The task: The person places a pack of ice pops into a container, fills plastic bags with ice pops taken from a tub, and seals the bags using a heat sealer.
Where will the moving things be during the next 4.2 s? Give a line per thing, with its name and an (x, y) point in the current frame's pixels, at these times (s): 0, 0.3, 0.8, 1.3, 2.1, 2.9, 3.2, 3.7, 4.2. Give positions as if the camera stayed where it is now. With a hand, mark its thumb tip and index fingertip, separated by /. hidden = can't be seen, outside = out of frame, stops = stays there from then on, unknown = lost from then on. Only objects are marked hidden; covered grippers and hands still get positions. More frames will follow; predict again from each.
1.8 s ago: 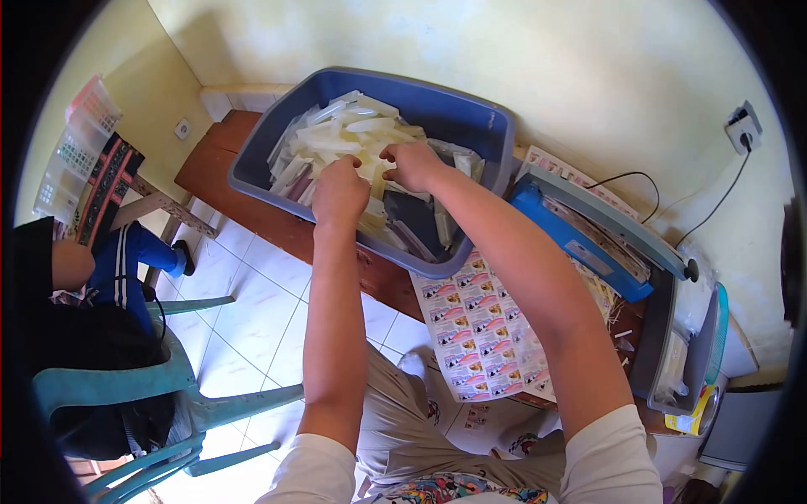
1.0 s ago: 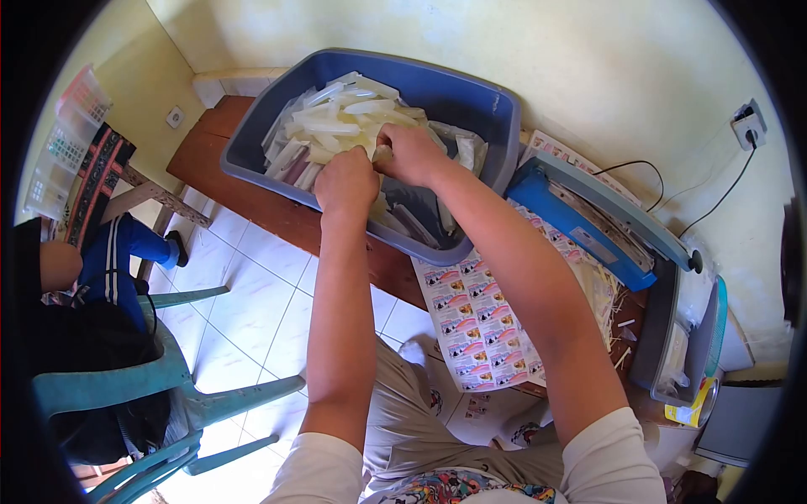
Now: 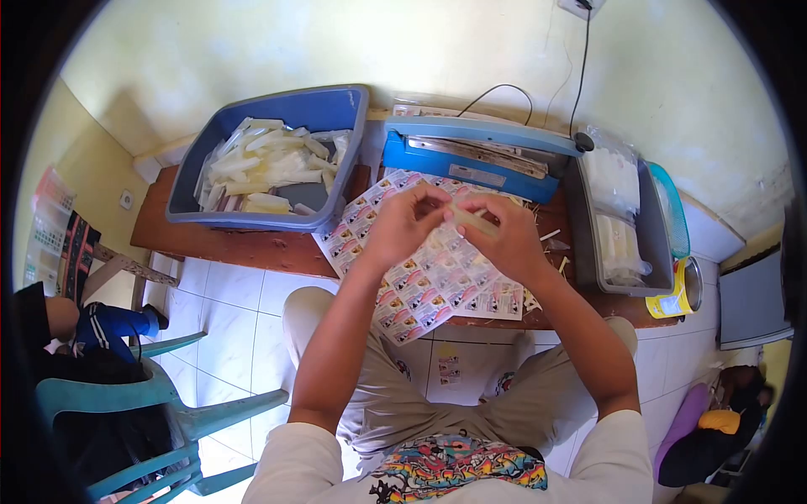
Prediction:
clear plastic bag: (469, 205) (469, 205) (481, 223) (485, 218) (485, 222) (478, 223) (480, 222) (484, 223) (485, 211)
pale ice pop: (472, 220) (512, 251) (512, 267) (508, 234) (506, 237) hidden hidden hidden hidden
left hand: (447, 217)/(447, 201) (467, 274)/(474, 238) (482, 252)/(480, 248) (491, 251)/(493, 246) (478, 265)/(477, 226) (470, 265)/(465, 230) (468, 268)/(464, 230) (474, 258)/(471, 226) (372, 212)/(370, 197)
right hand: (464, 229)/(465, 205) (511, 259)/(513, 241) (516, 275)/(519, 260) (515, 242)/(526, 235) (505, 261)/(513, 233) (505, 249)/(510, 232) (503, 247)/(507, 235) (498, 260)/(503, 230) (431, 248)/(422, 212)

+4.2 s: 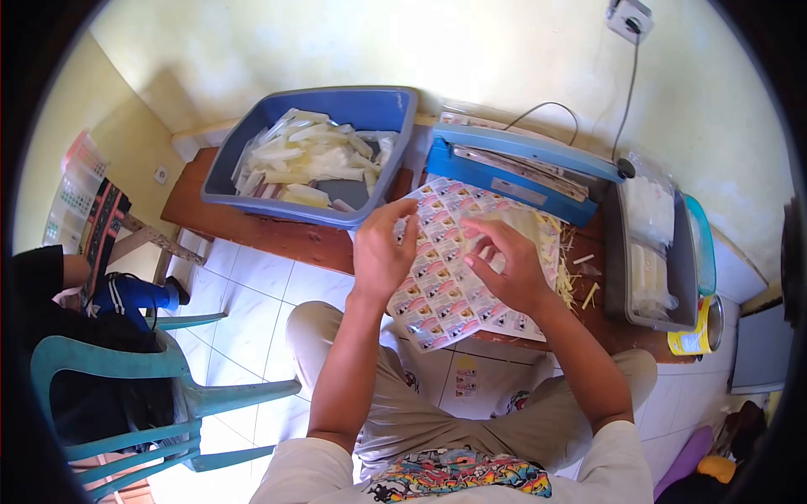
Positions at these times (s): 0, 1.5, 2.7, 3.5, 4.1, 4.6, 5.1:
clear plastic bag: (527, 237) (527, 237) (527, 237) (520, 232) (515, 233) stops
pale ice pop: hidden (303, 188) (530, 258) (521, 262) (506, 262) (503, 237) hidden
left hand: (414, 216)/(413, 201) (282, 189)/(290, 179) (502, 264)/(513, 239) (505, 251)/(504, 247) (497, 258)/(492, 253) (480, 258)/(481, 239) (488, 251)/(488, 240)
right hand: (469, 259)/(465, 222) (310, 197)/(314, 190) (527, 263)/(530, 242) (516, 265)/(528, 254) (500, 278)/(508, 258) (508, 268)/(518, 227) (503, 286)/(512, 235)

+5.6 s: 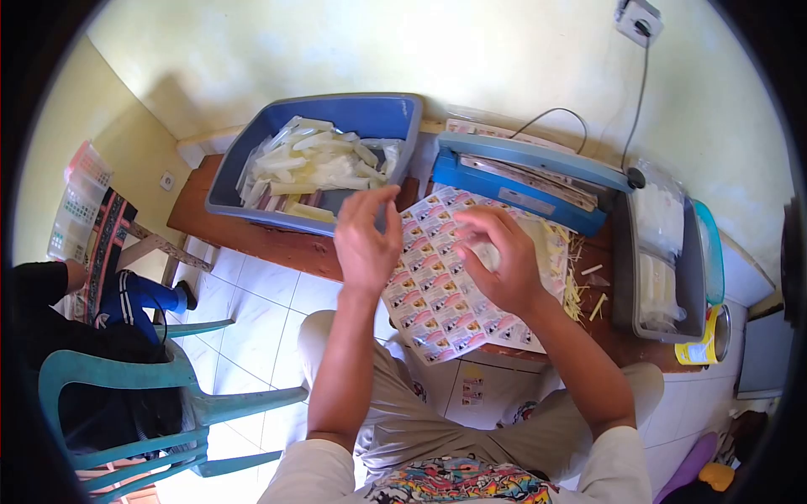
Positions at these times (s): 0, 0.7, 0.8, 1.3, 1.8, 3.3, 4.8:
clear plastic bag: (536, 246) (536, 246) (536, 246) (536, 246) (536, 246) (518, 248) (518, 250)
pale ice pop: hidden hidden hidden (314, 204) (345, 181) (505, 285) (509, 274)
left hand: (391, 204)/(395, 191) (287, 193)/(296, 181) (294, 192)/(297, 184) (293, 192)/(298, 184) (323, 166)/(336, 154) (490, 280)/(485, 271) (493, 291)/(490, 282)
right hand: (463, 251)/(459, 217) (318, 215)/(319, 201) (319, 220)/(320, 206) (315, 213)/(320, 201) (349, 186)/(345, 166) (499, 297)/(509, 278) (504, 283)/(510, 269)

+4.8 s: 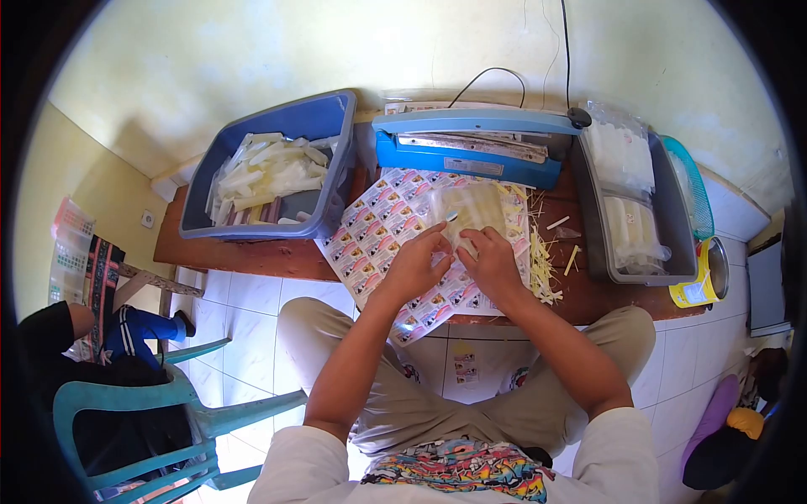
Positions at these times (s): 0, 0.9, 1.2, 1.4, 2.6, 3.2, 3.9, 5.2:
clear plastic bag: (470, 215) (463, 215) (458, 214) (443, 201) (443, 201) (443, 201) (443, 201) (465, 213)
pale ice pop: (463, 241) (450, 223) hidden hidden hidden hidden hidden hidden
pale ice pop: hidden hidden hidden hidden (261, 197) (255, 180) (413, 180) (446, 249)
left hand: (449, 261)/(445, 252) (440, 265)/(435, 260) (431, 249)/(429, 234) (399, 228)/(400, 213) (243, 204)/(245, 193) (247, 193)/(245, 181) (391, 189)/(395, 165) (435, 251)/(427, 239)
right hand: (460, 251)/(463, 235) (465, 245)/(466, 214) (461, 245)/(459, 216) (447, 247)/(441, 219) (271, 201)/(267, 194) (253, 177)/(254, 170) (405, 192)/(406, 168) (444, 262)/(449, 240)

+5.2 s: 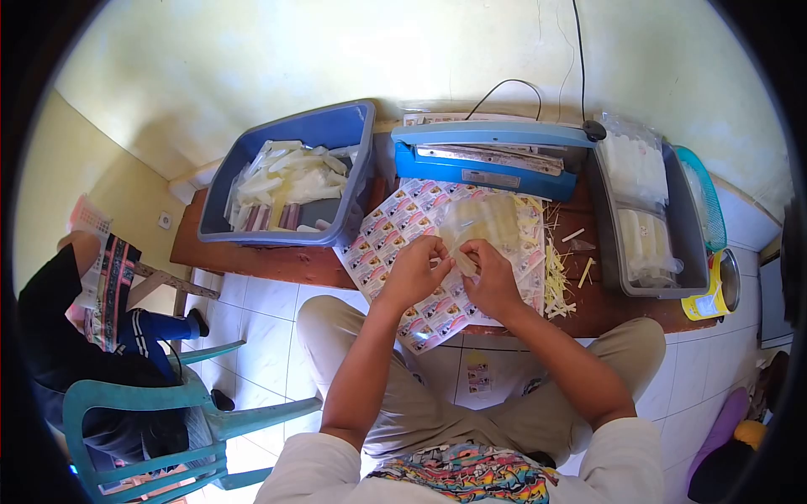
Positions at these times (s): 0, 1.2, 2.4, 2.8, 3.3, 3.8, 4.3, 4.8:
clear plastic bag: (482, 226) (473, 228) (486, 232) (488, 234) (486, 233) (487, 216) (501, 196) (500, 178)
pale ice pop: (463, 261) (455, 235) hidden hidden hidden hidden hidden hidden
left hand: (452, 262)/(445, 250) (455, 277)/(448, 264) (443, 265)/(454, 243) (440, 292)/(457, 260) (440, 265)/(447, 257) (434, 198)/(429, 193) (445, 162)/(450, 165) (445, 143)/(452, 145)
right hand: (461, 274)/(466, 251) (470, 256)/(478, 230) (532, 264)/(531, 249) (544, 268)/(542, 253) (530, 259)/(531, 251) (548, 205)/(546, 198) (559, 173)/(551, 173) (556, 151)/(547, 149)

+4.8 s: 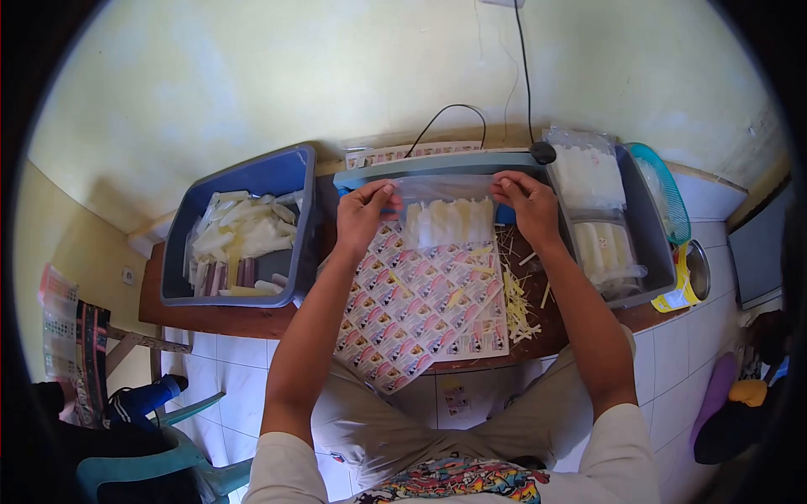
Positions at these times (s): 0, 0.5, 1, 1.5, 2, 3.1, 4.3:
left hand: (388, 187)/(396, 187) (391, 190)/(398, 182) (407, 214)/(396, 187) (426, 224)/(418, 192) (426, 224)/(409, 190) (427, 221)/(421, 190) (474, 233)/(479, 200)
right hand: (503, 180)/(494, 178) (500, 185)/(495, 179) (502, 197)/(496, 184) (485, 227)/(482, 192) (493, 223)/(493, 185) (531, 139)/(534, 120) (529, 132)/(533, 118)

